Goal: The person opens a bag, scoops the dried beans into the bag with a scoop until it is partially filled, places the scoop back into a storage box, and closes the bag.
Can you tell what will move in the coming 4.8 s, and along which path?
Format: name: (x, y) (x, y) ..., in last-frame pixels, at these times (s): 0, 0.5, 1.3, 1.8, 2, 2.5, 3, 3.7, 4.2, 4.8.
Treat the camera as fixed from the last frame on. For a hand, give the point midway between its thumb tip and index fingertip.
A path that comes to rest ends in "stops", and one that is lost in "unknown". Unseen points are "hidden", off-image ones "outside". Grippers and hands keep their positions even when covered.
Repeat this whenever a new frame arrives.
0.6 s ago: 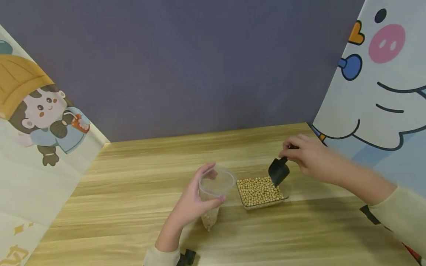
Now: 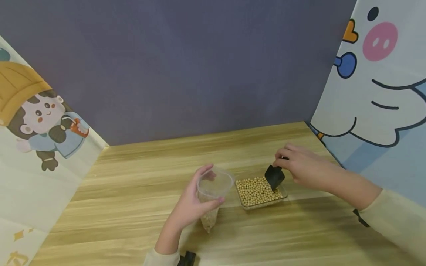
black plastic scoop: (276, 174) (271, 178) (281, 172) (275, 183) (269, 183) (277, 184) (269, 191) (261, 190) (258, 189) (256, 192)
right hand: (287, 169) (288, 175) (290, 165) (281, 175) (278, 177) (288, 179) (282, 188) (273, 189) (273, 187) (270, 189)

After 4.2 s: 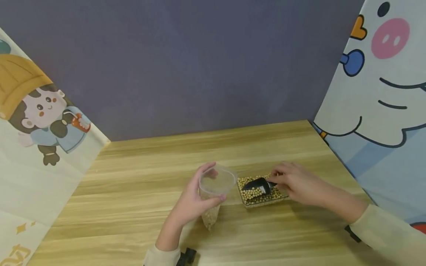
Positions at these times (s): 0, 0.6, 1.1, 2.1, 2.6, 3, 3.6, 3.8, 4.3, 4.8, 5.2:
black plastic scoop: (260, 188) (258, 191) (263, 181) (242, 161) (278, 172) (270, 176) (257, 183) (257, 183) (263, 180) (261, 153) (240, 161)
right hand: (275, 186) (272, 188) (276, 179) (257, 151) (289, 165) (282, 174) (269, 182) (269, 181) (276, 176) (277, 150) (254, 155)

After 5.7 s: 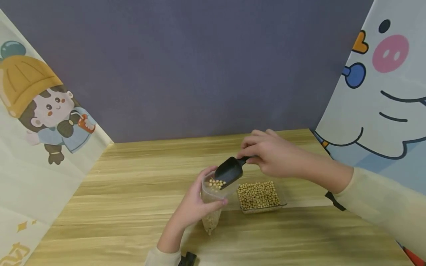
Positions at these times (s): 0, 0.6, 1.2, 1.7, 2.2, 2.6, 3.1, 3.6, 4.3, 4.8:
black plastic scoop: (231, 170) (253, 167) (280, 183) (276, 191) (273, 196) (268, 197) (263, 195) (259, 197) (260, 192) (267, 178)
right hand: (245, 161) (270, 159) (292, 174) (287, 185) (285, 194) (279, 196) (274, 194) (271, 196) (274, 192) (282, 176)

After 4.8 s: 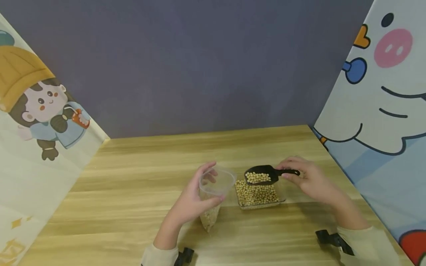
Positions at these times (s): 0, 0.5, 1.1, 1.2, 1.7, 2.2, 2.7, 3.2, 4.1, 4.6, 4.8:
black plastic scoop: (267, 174) (247, 153) (227, 163) (227, 161) (251, 156) (275, 173) (267, 176) (266, 175) (267, 183) (262, 183) (257, 182)
clear plastic zip bag: (212, 198) (212, 199) (211, 196) (211, 194) (211, 189) stops
left hand: (222, 181) (221, 181) (218, 177) (217, 176) stops
right hand: (282, 172) (261, 150) (241, 155) (240, 154) (265, 150) (287, 170) (276, 170) (278, 171) (281, 183) (274, 183) (270, 183)

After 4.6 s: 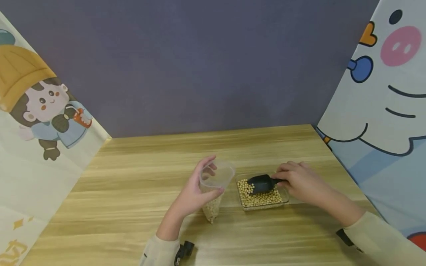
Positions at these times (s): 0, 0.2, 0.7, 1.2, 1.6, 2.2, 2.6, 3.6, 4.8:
black plastic scoop: (265, 183) (260, 183) (259, 189) (257, 190) (258, 192) (255, 192) (256, 192) (235, 157) (271, 189)
right hand: (278, 183) (273, 183) (270, 187) (270, 189) (271, 191) (268, 192) (268, 191) (249, 149) (281, 183)

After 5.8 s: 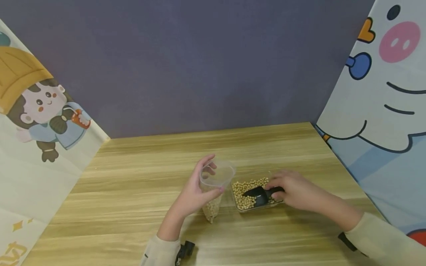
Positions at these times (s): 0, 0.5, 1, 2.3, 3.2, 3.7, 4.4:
black plastic scoop: (260, 195) (257, 196) (254, 195) (262, 154) (236, 155) (231, 158) (228, 160)
right hand: (270, 196) (269, 198) (264, 197) (277, 150) (249, 150) (244, 151) (241, 152)

